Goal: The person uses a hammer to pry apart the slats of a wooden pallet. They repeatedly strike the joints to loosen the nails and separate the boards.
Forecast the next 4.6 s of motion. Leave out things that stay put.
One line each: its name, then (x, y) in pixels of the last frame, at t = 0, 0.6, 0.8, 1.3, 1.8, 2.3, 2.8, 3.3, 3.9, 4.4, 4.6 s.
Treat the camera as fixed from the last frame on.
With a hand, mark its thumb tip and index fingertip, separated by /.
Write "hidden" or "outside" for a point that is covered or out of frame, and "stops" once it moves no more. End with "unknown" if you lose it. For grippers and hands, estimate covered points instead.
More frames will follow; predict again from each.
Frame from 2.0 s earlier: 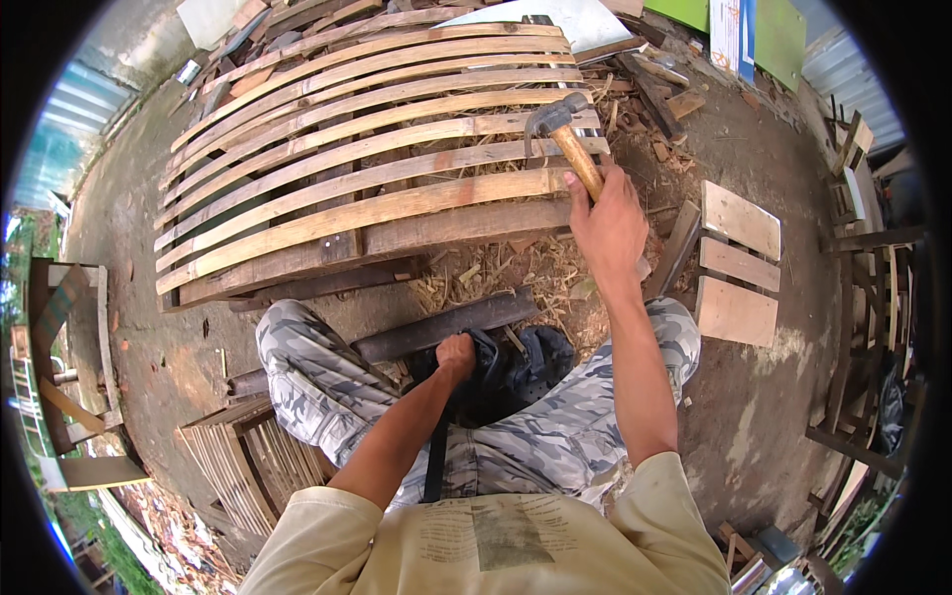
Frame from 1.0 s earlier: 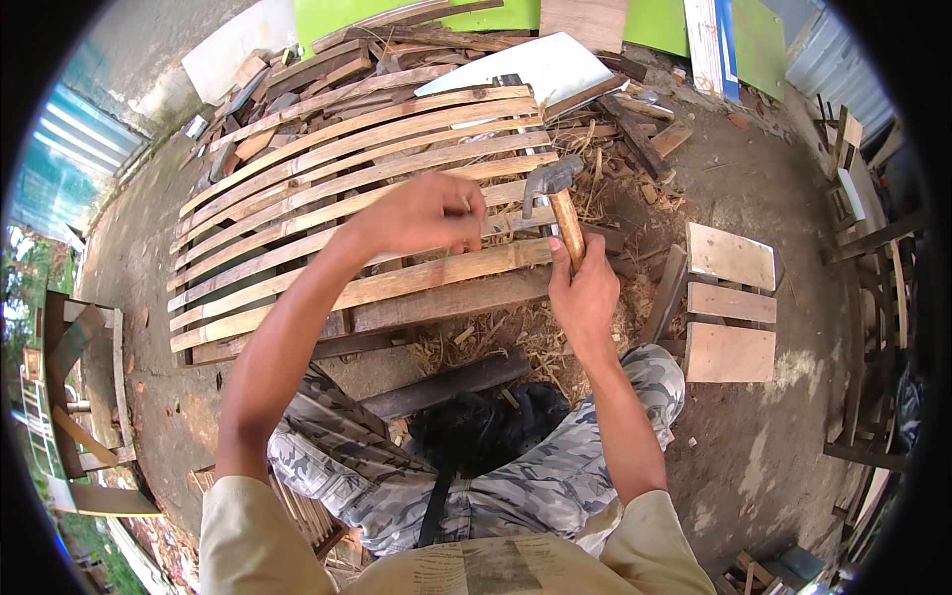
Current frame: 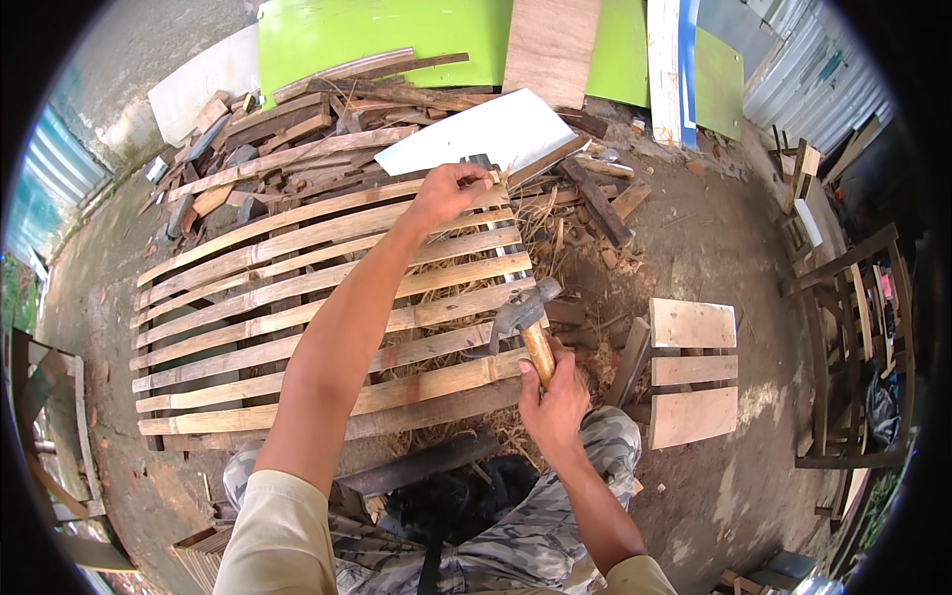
claw hammer with wooden handle: (535, 342) (568, 216) (534, 163) (522, 186) (518, 187) (532, 162) (534, 164) (520, 182) (532, 179) (523, 185) (527, 158)
left hand: (492, 185)/(486, 183) (492, 186)/(487, 182) (496, 187)/(490, 181) (497, 189)/(492, 183) (496, 191)/(492, 185) (493, 191)/(491, 182) (491, 191)/(490, 184) (493, 193)/(493, 187) (440, 164)/(442, 153) (418, 174)/(410, 176) (412, 175)/(403, 178)
right hand: (523, 366)/(550, 342) (560, 241)/(569, 255) (535, 196)/(545, 199) (526, 207)/(535, 205) (524, 209)/(535, 212) (525, 206)/(536, 210) (535, 192)/(546, 196) (520, 207)/(533, 211) (530, 205)/(546, 210) (525, 201)/(540, 203) (530, 190)/(544, 191)

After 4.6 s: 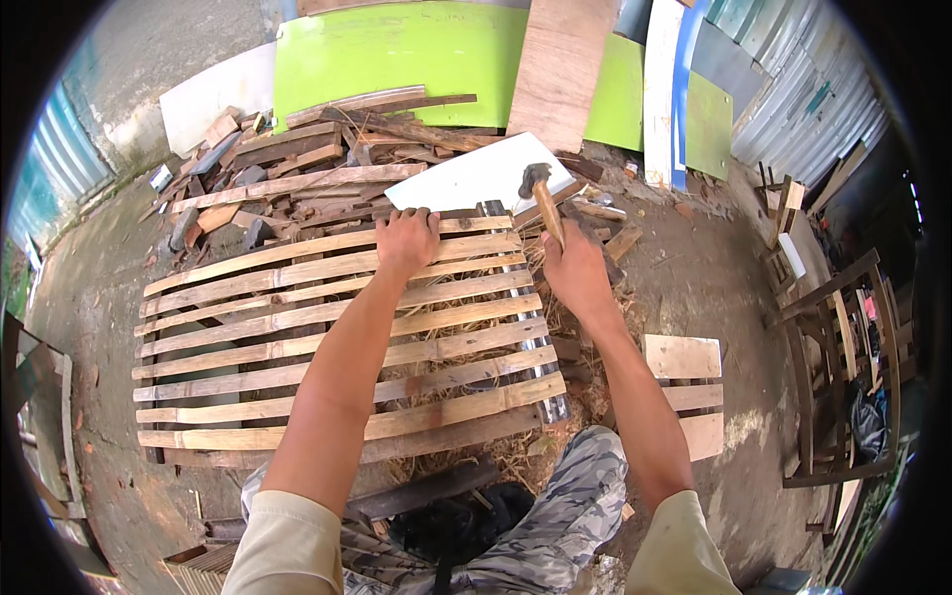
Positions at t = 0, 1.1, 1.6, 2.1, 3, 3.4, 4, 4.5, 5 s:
claw hammer with wooden handle: (546, 208) (554, 225) (581, 189) (545, 249) (580, 199) (538, 248) (529, 244) (554, 250) (543, 285)
left hand: (433, 215)/(423, 216) (437, 212)/(426, 211) (430, 213)/(420, 211) (441, 212)/(430, 210) (429, 214)/(419, 211) (436, 215)/(427, 211) (436, 213)/(430, 210) (449, 229)/(442, 218) (453, 228)/(448, 217)
right hand: (547, 238)/(558, 239) (553, 248)/(566, 258) (566, 223)/(574, 235) (557, 258)/(570, 262) (556, 239)/(568, 247) (554, 247)/(566, 258) (538, 259)/(553, 266) (545, 275)/(563, 289) (538, 310)/(553, 320)

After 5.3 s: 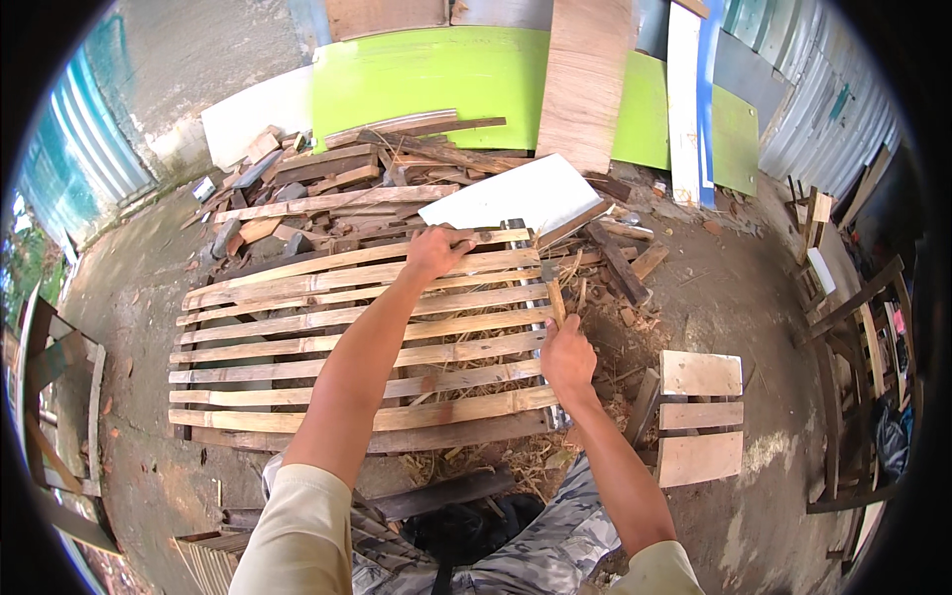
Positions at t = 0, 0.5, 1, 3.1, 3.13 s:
left hand: (475, 246)/(473, 234) (477, 245)/(477, 235) (481, 247)/(481, 236) (441, 366)/(435, 349) (445, 392)/(440, 384)

